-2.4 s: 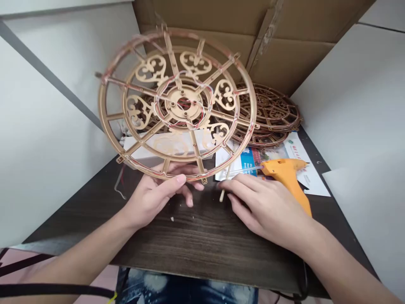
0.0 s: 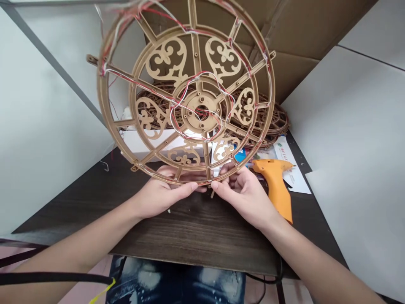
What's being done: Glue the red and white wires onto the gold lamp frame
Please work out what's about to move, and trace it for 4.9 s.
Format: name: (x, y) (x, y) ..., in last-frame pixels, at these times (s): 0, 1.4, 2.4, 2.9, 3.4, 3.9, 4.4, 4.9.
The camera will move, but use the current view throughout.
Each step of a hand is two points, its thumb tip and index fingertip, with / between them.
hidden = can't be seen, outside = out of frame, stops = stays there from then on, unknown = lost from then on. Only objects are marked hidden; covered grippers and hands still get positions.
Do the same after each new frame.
gold lamp frame with red and white wires: (197, 106) (210, 117) (204, 120) (205, 122) (200, 123) (193, 117) (191, 117) (189, 115)
left hand: (202, 185)/(215, 173) (203, 195)/(200, 207) (182, 189)/(196, 167) (176, 188)/(193, 167) (176, 189)/(191, 165) (191, 186)/(197, 151) (191, 189)/(197, 154) (194, 187)/(202, 156)
right hand: (212, 181)/(221, 178) (209, 178)/(222, 158) (229, 182)/(224, 177) (254, 164)/(234, 184) (224, 190)/(224, 186) (224, 172)/(220, 180) (223, 169)/(223, 181) (227, 166)/(221, 177)

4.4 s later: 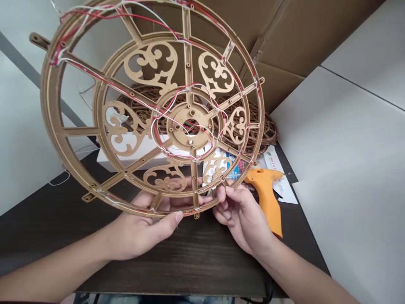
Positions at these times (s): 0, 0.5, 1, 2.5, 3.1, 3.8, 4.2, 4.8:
gold lamp frame with red and white wires: (185, 123) (183, 121) (184, 121) (187, 123) (190, 128) (190, 123) (190, 124) (197, 136)
left hand: (183, 214)/(192, 169) (188, 212)/(198, 172) (188, 208)/(211, 188) (188, 215)/(201, 173) (184, 216)/(200, 180) (198, 221)/(213, 185) (199, 221)/(215, 182) (195, 225)/(213, 181)
right hand: (222, 187)/(221, 201) (227, 184)/(218, 195) (223, 178)/(219, 196) (223, 193)/(215, 204) (220, 202)/(212, 205) (205, 214)/(208, 206) (205, 216)/(208, 209) (206, 231)/(206, 216)

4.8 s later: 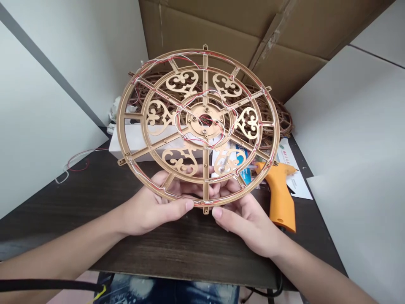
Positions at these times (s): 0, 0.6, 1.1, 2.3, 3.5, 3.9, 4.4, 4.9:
gold lamp frame with red and white wires: (204, 122) (205, 117) (207, 121) (216, 110) (214, 98) stops
left hand: (201, 202)/(218, 165) (170, 187)/(197, 166) (158, 184)/(187, 162) (192, 177)/(200, 143) (183, 183)/(190, 145) (183, 184)/(196, 155) (187, 183)/(202, 156) (188, 184)/(196, 145)
right hand: (211, 210)/(212, 198) (223, 201)/(217, 186) (241, 194)/(226, 199) (219, 195)/(208, 185) (226, 184)/(217, 193) (225, 183)/(223, 199) (225, 181)/(223, 187) (223, 184)/(220, 184)

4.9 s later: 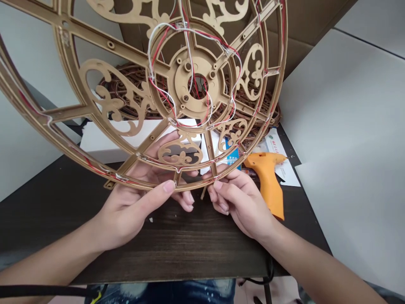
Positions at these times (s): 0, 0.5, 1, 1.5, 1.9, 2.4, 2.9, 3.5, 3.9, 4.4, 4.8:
gold lamp frame with red and white wires: (194, 84) (195, 88) (195, 87) (198, 86) (196, 87) (195, 87) (191, 95) stops
left hand: (173, 184)/(179, 141) (171, 183)/(174, 139) (170, 182)/(177, 143) (173, 183)/(184, 145) (173, 183)/(179, 139) (171, 180)/(176, 134) (167, 175)/(173, 129) (169, 176)/(176, 129) (169, 176)/(176, 130) (171, 179)/(184, 139) (169, 174)/(183, 145)
right hand: (212, 181)/(209, 181) (207, 178)/(209, 177) (207, 180)/(210, 185) (206, 179)/(209, 182) (208, 179)/(215, 181) (208, 181)/(214, 184) (214, 180)/(211, 188) (213, 182)/(214, 192) (213, 182)/(214, 196) (216, 182)/(216, 188) (214, 179)/(210, 185)

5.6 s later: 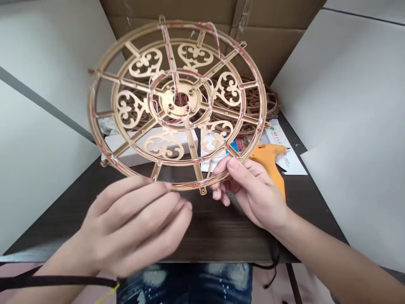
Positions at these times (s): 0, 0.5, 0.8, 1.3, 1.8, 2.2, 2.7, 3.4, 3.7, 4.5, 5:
gold lamp frame with red and white wires: (180, 101) (178, 119) (176, 125) (171, 131) (168, 135) (171, 136) (171, 136) (171, 136) stops
left hand: (173, 213)/(186, 217) (183, 187)/(195, 190) (178, 193)/(200, 191) (179, 189)/(195, 189) (185, 183)/(187, 188) (185, 186)/(191, 184) (181, 190)/(190, 182) (181, 193)/(190, 187) (179, 190)/(188, 186) (174, 190)/(186, 192) (167, 191)/(186, 195)
right hand: (227, 158)/(215, 174) (220, 156)/(210, 172) (216, 160)/(207, 175) (209, 162)/(203, 176) (207, 186)/(208, 185) (202, 184)/(199, 182) (205, 182)/(199, 181) (202, 182)/(197, 183) (203, 184)/(199, 181) (205, 187)/(198, 187) (208, 187)/(198, 189)

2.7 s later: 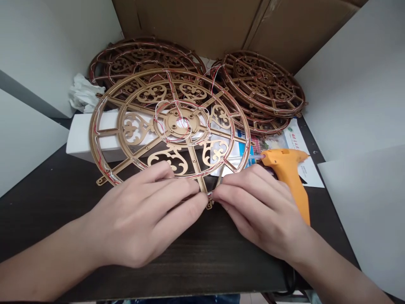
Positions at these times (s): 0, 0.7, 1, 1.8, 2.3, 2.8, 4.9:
gold lamp frame with red and white wires: (180, 125) (181, 126) (181, 126) (181, 130) (182, 131) stops
left hand: (190, 206)/(205, 198) (189, 210)/(204, 204) (187, 208)/(201, 203) (186, 216)/(200, 214) (180, 227)/(203, 224) (178, 230)/(201, 225) (192, 225)/(201, 223)
right hand: (221, 196)/(215, 195) (220, 198)/(212, 197) (219, 198)/(216, 196) (227, 208)/(216, 206) (233, 211)/(215, 208) (228, 214)/(215, 208) (226, 214)/(219, 210)

